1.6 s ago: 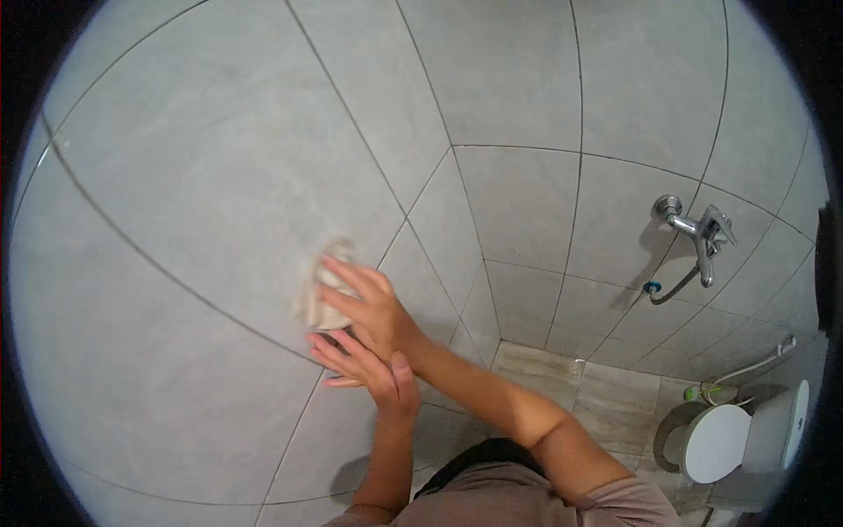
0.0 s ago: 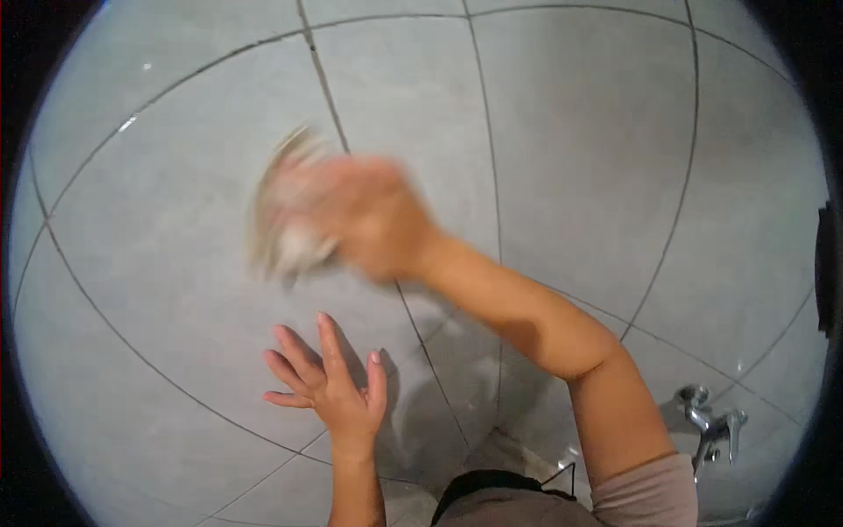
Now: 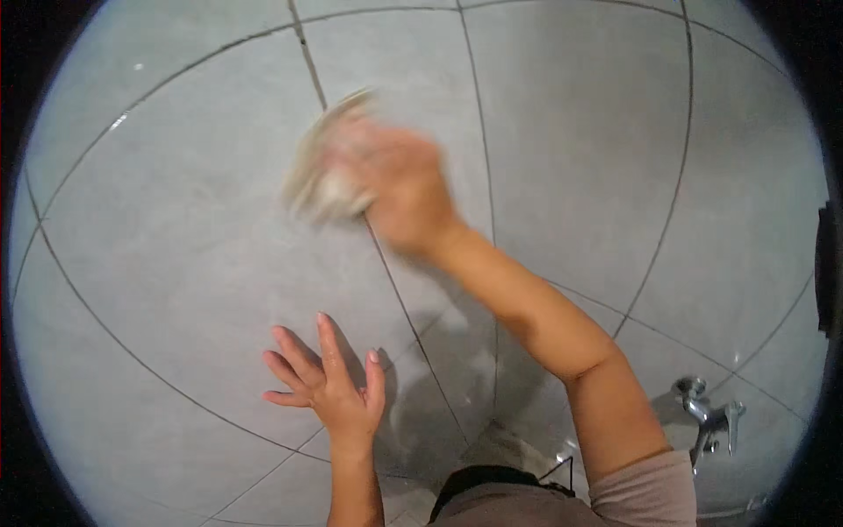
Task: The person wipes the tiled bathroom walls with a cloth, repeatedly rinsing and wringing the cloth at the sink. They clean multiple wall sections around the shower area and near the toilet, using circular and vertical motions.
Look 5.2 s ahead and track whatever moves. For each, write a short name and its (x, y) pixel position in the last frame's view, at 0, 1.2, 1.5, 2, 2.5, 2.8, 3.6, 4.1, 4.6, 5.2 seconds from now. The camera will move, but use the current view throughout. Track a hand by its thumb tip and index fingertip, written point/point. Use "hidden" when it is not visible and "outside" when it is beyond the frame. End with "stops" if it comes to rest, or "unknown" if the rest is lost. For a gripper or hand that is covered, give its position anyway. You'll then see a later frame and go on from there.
beige cleaning cloth: (329, 161) (638, 336) (605, 312) (732, 293) hidden hidden hidden hidden hidden hidden
left hand: (369, 356)/(322, 322) (464, 402)/(444, 369) (554, 406)/(540, 362) (679, 379)/(680, 328) (720, 343)/(732, 296) (717, 345)/(730, 297) (783, 378)/(805, 342) (788, 383)/(810, 350) unknown
right hand: (361, 188)/(334, 163) (636, 357)/(638, 335) (610, 333)/(605, 308) (730, 319)/(733, 293) unknown

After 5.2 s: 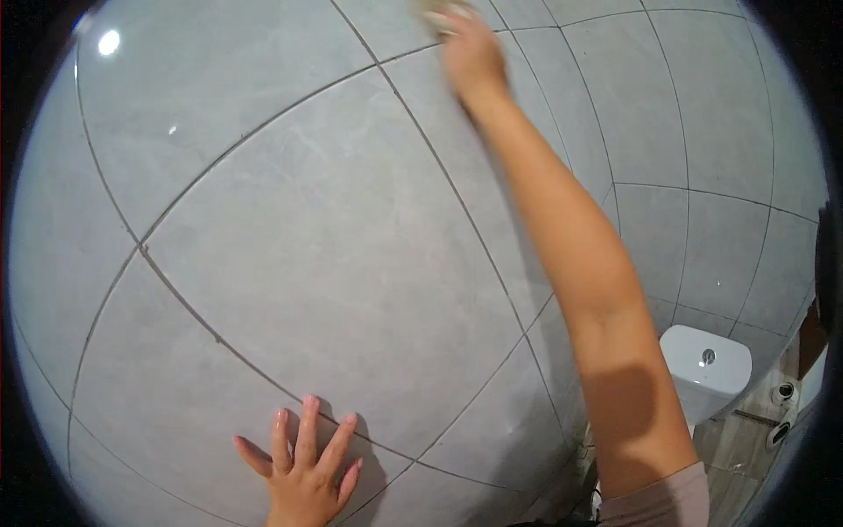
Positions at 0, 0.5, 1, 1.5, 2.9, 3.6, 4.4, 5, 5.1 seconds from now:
beige cleaning cloth: (444, 16) (489, 287) (578, 269) (580, 288) outside hidden hidden hidden hidden
left hand: (357, 457)/(348, 417) (435, 436)/(401, 401) (437, 425)/(406, 395) (450, 438)/(422, 409) unknown
right hand: (456, 25)/(447, 10) (508, 308)/(501, 284) (565, 303)/(563, 286) (576, 305)/(579, 287) outside unknown

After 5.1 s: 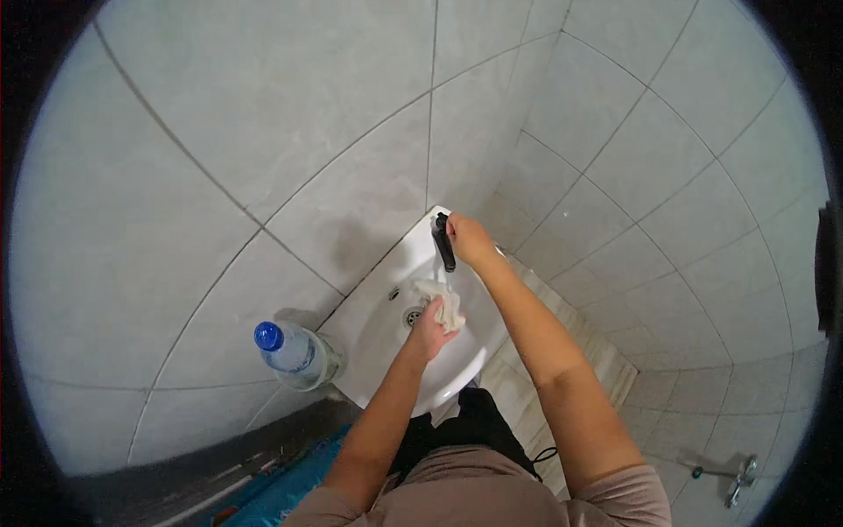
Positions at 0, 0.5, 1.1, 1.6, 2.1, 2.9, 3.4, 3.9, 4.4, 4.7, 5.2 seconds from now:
beige cleaning cloth: (444, 304) (450, 290) (442, 291) (445, 291) (454, 288) (447, 304) (436, 335) (428, 325) (427, 330) (427, 325) (431, 321)
left hand: (435, 297)/(449, 298) (439, 282)/(459, 285) (436, 282)/(451, 282) (441, 281)/(451, 279) (439, 288)/(450, 294) (444, 288)/(448, 288) (438, 337)/(445, 333) (444, 337)/(433, 318) (443, 341)/(439, 335) (439, 335)/(443, 331) (444, 336)/(442, 339)
right hand: (452, 232)/(453, 230) (458, 299)/(459, 295) (457, 285)/(457, 273) (469, 259)/(469, 242) (457, 299)/(461, 285) (460, 263)/(453, 243) (444, 300)/(425, 293) (423, 281)/(422, 298) (417, 297)/(422, 307) (419, 295)/(415, 289) (430, 265)/(429, 291)

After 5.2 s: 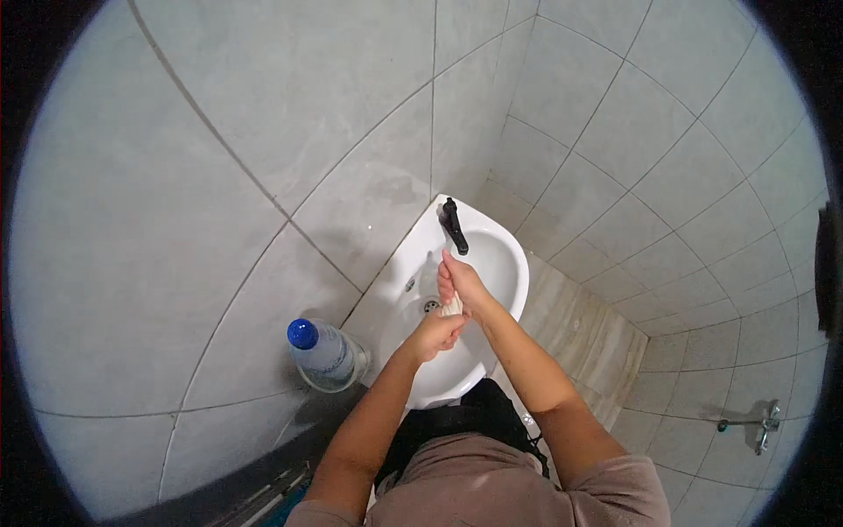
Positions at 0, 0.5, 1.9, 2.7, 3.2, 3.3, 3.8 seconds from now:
beige cleaning cloth: (452, 306) hidden (468, 282) (623, 268) (644, 283) (642, 275) (671, 172)
left hand: (467, 319)/(464, 323) (460, 327)/(453, 328) (466, 301)/(454, 288) (610, 256)/(612, 262) (641, 269)/(635, 281) (641, 263)/(633, 267) (673, 181)/(677, 179)
right hand: (444, 251)/(446, 276) (424, 281)/(429, 294) (487, 301)/(501, 281) (634, 277)/(627, 265) (654, 278)/(651, 270) (651, 272)/(647, 265) (674, 182)/(660, 163)

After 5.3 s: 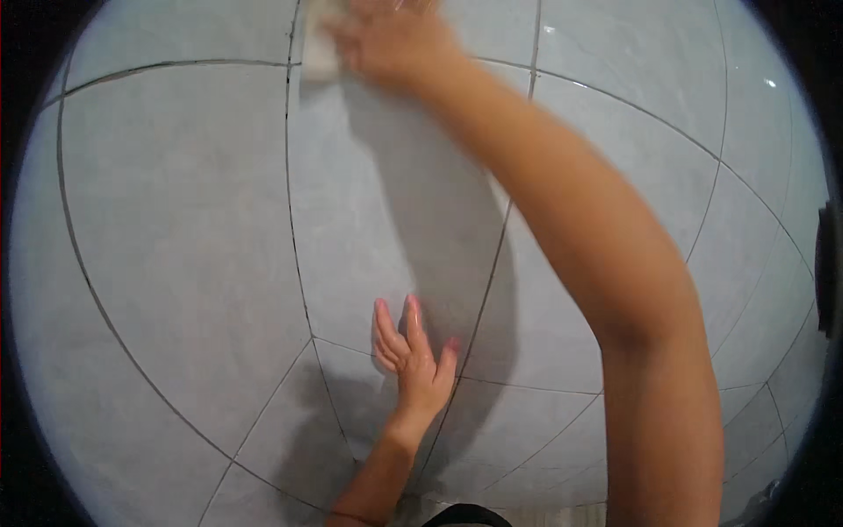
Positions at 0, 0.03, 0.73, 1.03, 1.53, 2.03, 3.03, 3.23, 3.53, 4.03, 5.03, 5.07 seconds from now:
beige cleaning cloth: (336, 37) (330, 17) (478, 286) (484, 311) (654, 160) (751, 255) (769, 258) (775, 311) (715, 355) (748, 318) (808, 297) (805, 303)
left hand: (441, 345)/(401, 304) (441, 346)/(399, 306) (387, 394)/(360, 355) (459, 373)/(425, 333) (504, 369)/(472, 325) (551, 385)/(543, 340) (680, 400)/(675, 369) (682, 401)/(676, 370) (687, 406)/(686, 373) (706, 403)/(715, 371) (734, 395)/(736, 373) (732, 396)/(735, 374)
right hand: (337, 100)/(326, 85) (341, 50)/(332, 35) (474, 321)/(461, 297) (481, 347)/(469, 322) (621, 196)/(632, 163) (717, 246)/(738, 231) (756, 272)/(766, 252) (760, 310)/(773, 297) (708, 367)/(716, 352) (740, 334)/(750, 319) (801, 298)/(808, 286) (799, 302)/(806, 290)

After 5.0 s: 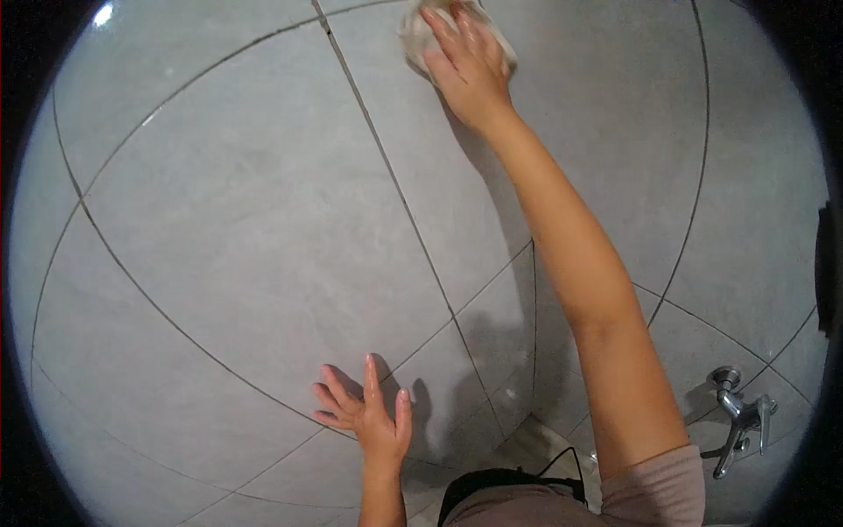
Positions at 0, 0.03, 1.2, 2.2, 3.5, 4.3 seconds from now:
beige cleaning cloth: (454, 40) (461, 58) (346, 244) (219, 411) hidden (163, 494)
left hand: (401, 392)/(365, 362) (400, 394)/(366, 364) (292, 457)/(247, 458) (234, 513)/(197, 504) outside outside
right hand: (429, 66)/(427, 25) (436, 77)/(435, 36) (321, 287)/(323, 244) (214, 423)/(194, 398) unknown

